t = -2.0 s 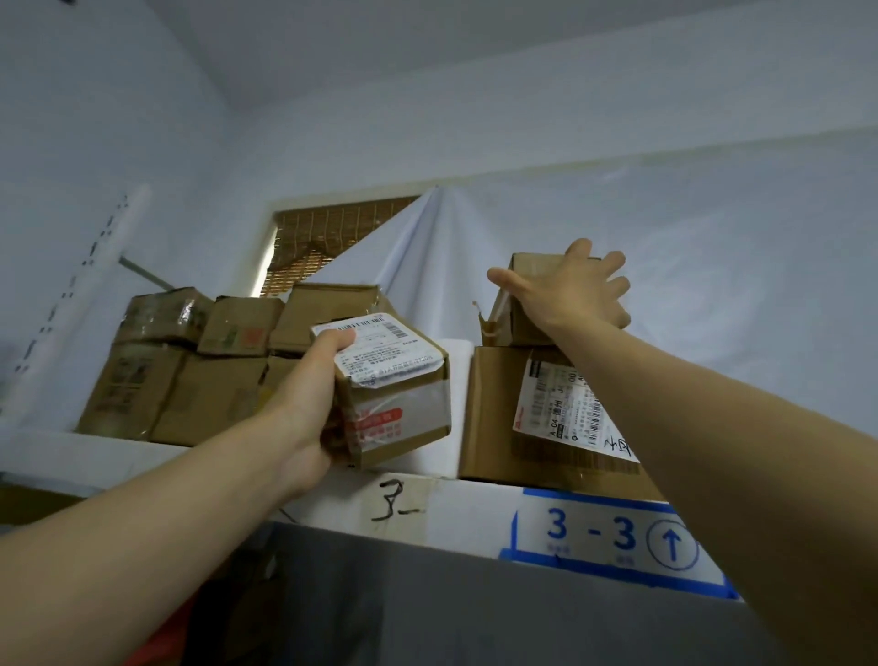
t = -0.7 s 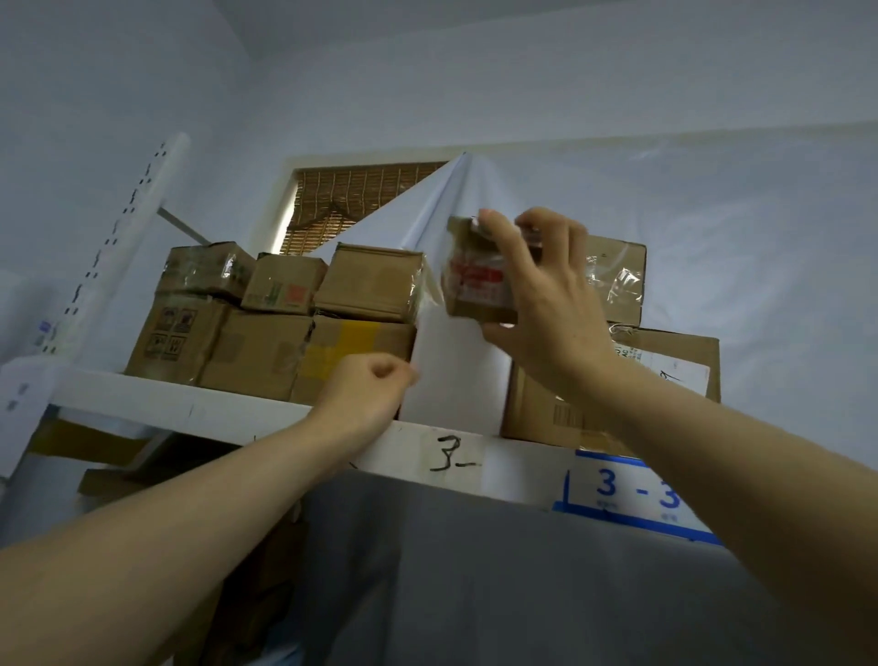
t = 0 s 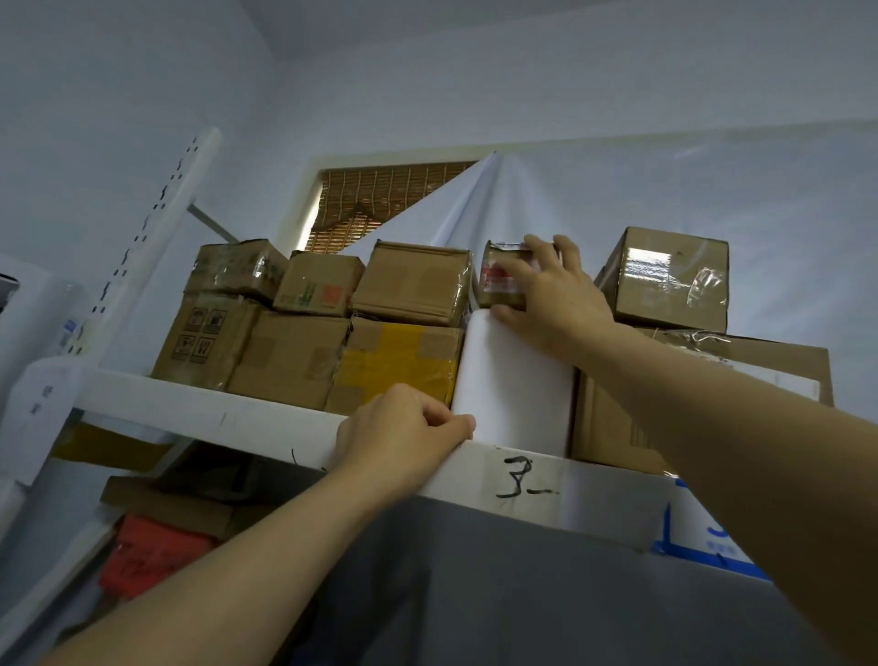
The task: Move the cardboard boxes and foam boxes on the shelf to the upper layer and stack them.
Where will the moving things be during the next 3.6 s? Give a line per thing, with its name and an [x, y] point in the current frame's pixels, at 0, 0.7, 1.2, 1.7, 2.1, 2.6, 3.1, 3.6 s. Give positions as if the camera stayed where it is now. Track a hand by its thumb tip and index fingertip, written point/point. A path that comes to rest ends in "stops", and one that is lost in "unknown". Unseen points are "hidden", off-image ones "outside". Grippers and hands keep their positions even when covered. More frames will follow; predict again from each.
small cardboard box with red-and-white tape: [508, 276] [524, 284] stops
left hand: [475, 409]/[461, 440] [479, 430]/[486, 423] outside outside outside outside outside outside
right hand: [495, 301]/[500, 251] [739, 636]/[715, 563] outside outside outside outside outside outside

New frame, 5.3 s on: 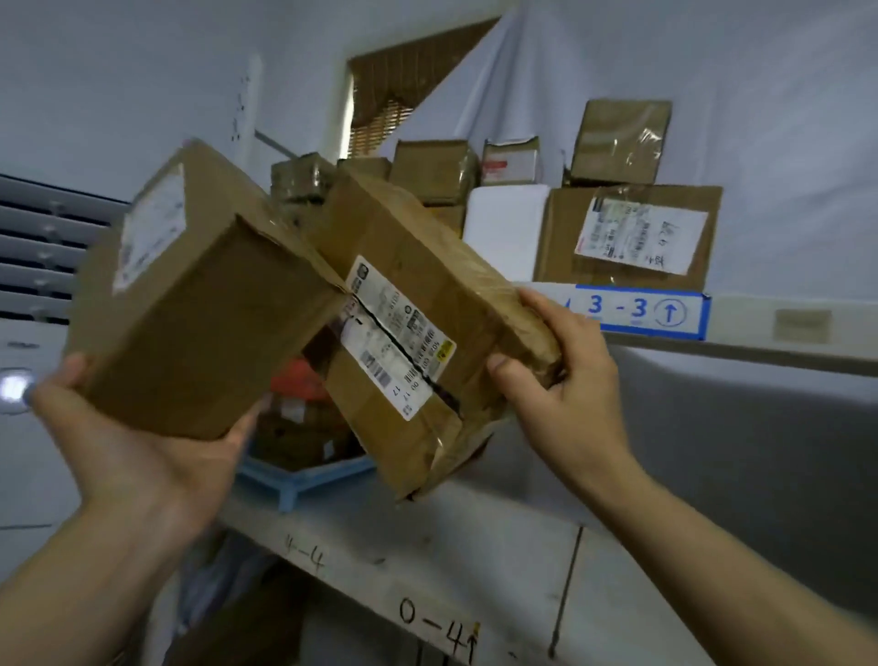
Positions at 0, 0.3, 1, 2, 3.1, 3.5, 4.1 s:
smooth cardboard box with white label: hidden hidden [664, 118] outside [792, 162] [803, 161] [803, 161]
worn cardboard box with split label: [418, 334] [583, 169] [876, 213] [812, 253] stops
right hand: [499, 360]/[517, 287] [683, 195]/[710, 159] outside outside [833, 190]/outside outside outside

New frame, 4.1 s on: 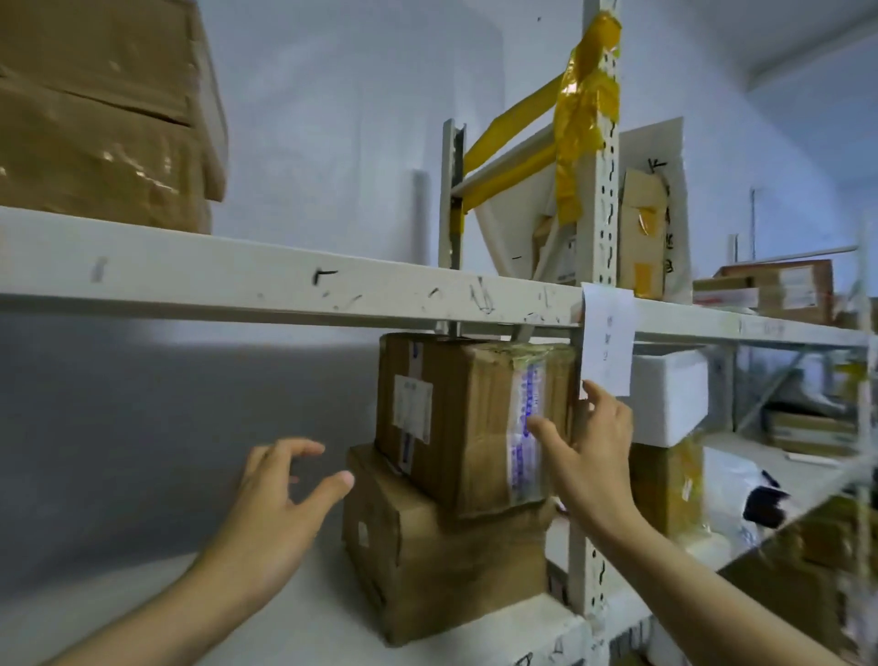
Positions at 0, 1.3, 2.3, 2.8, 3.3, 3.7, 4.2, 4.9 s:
large cardboard box with blue-printed tape: [473, 423] [459, 433] [368, 472] outside hidden hidden hidden outside
left hand: [346, 471]/[330, 450] [418, 382]/[439, 420] [260, 427]/[342, 487] outside unknown
right hand: [525, 416]/[578, 377] [533, 337]/[523, 358] [463, 370]/[438, 388] [126, 545]/[56, 509] unknown

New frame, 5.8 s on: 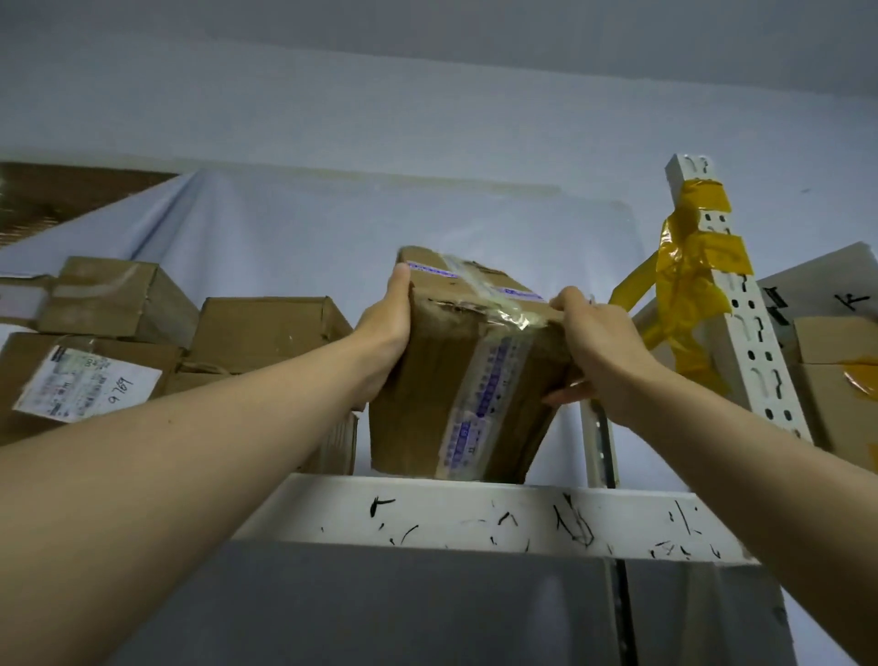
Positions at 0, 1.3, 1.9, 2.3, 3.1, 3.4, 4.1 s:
large cardboard box with blue-printed tape: [469, 368] [388, 393] [380, 393] [392, 383] stops
left hand: [402, 260]/[430, 305] [370, 427]/[348, 384] [330, 414]/[345, 379] [391, 556]/[383, 516] outside outside outside
right hand: [560, 294]/[547, 318] [411, 425]/[446, 397] [429, 422]/[464, 374] [592, 600]/[599, 513] outside outside outside

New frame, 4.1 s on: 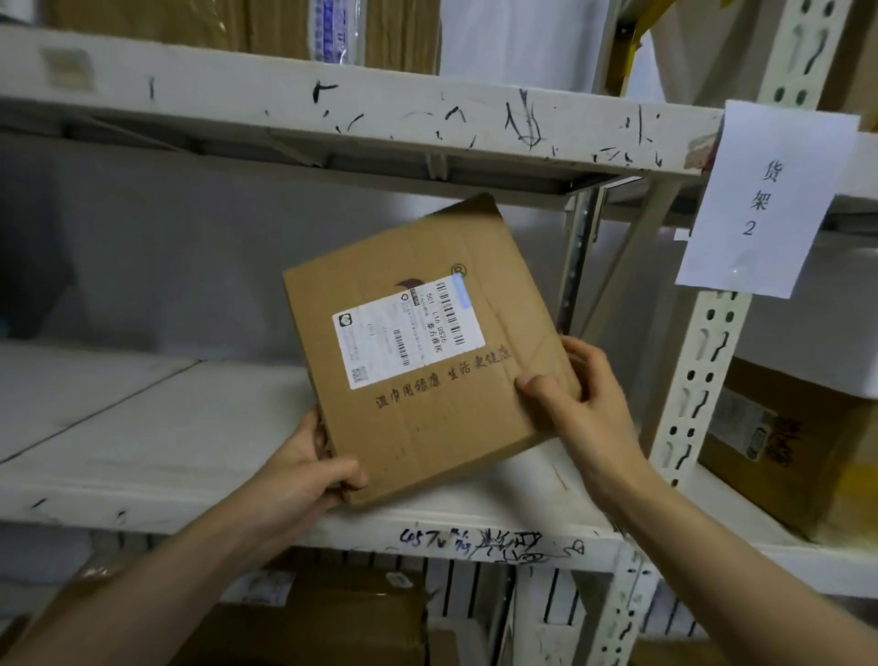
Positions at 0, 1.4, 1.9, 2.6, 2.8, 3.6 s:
wide cardboard box with printed Chinese slogan: [429, 350] hidden outside outside outside outside

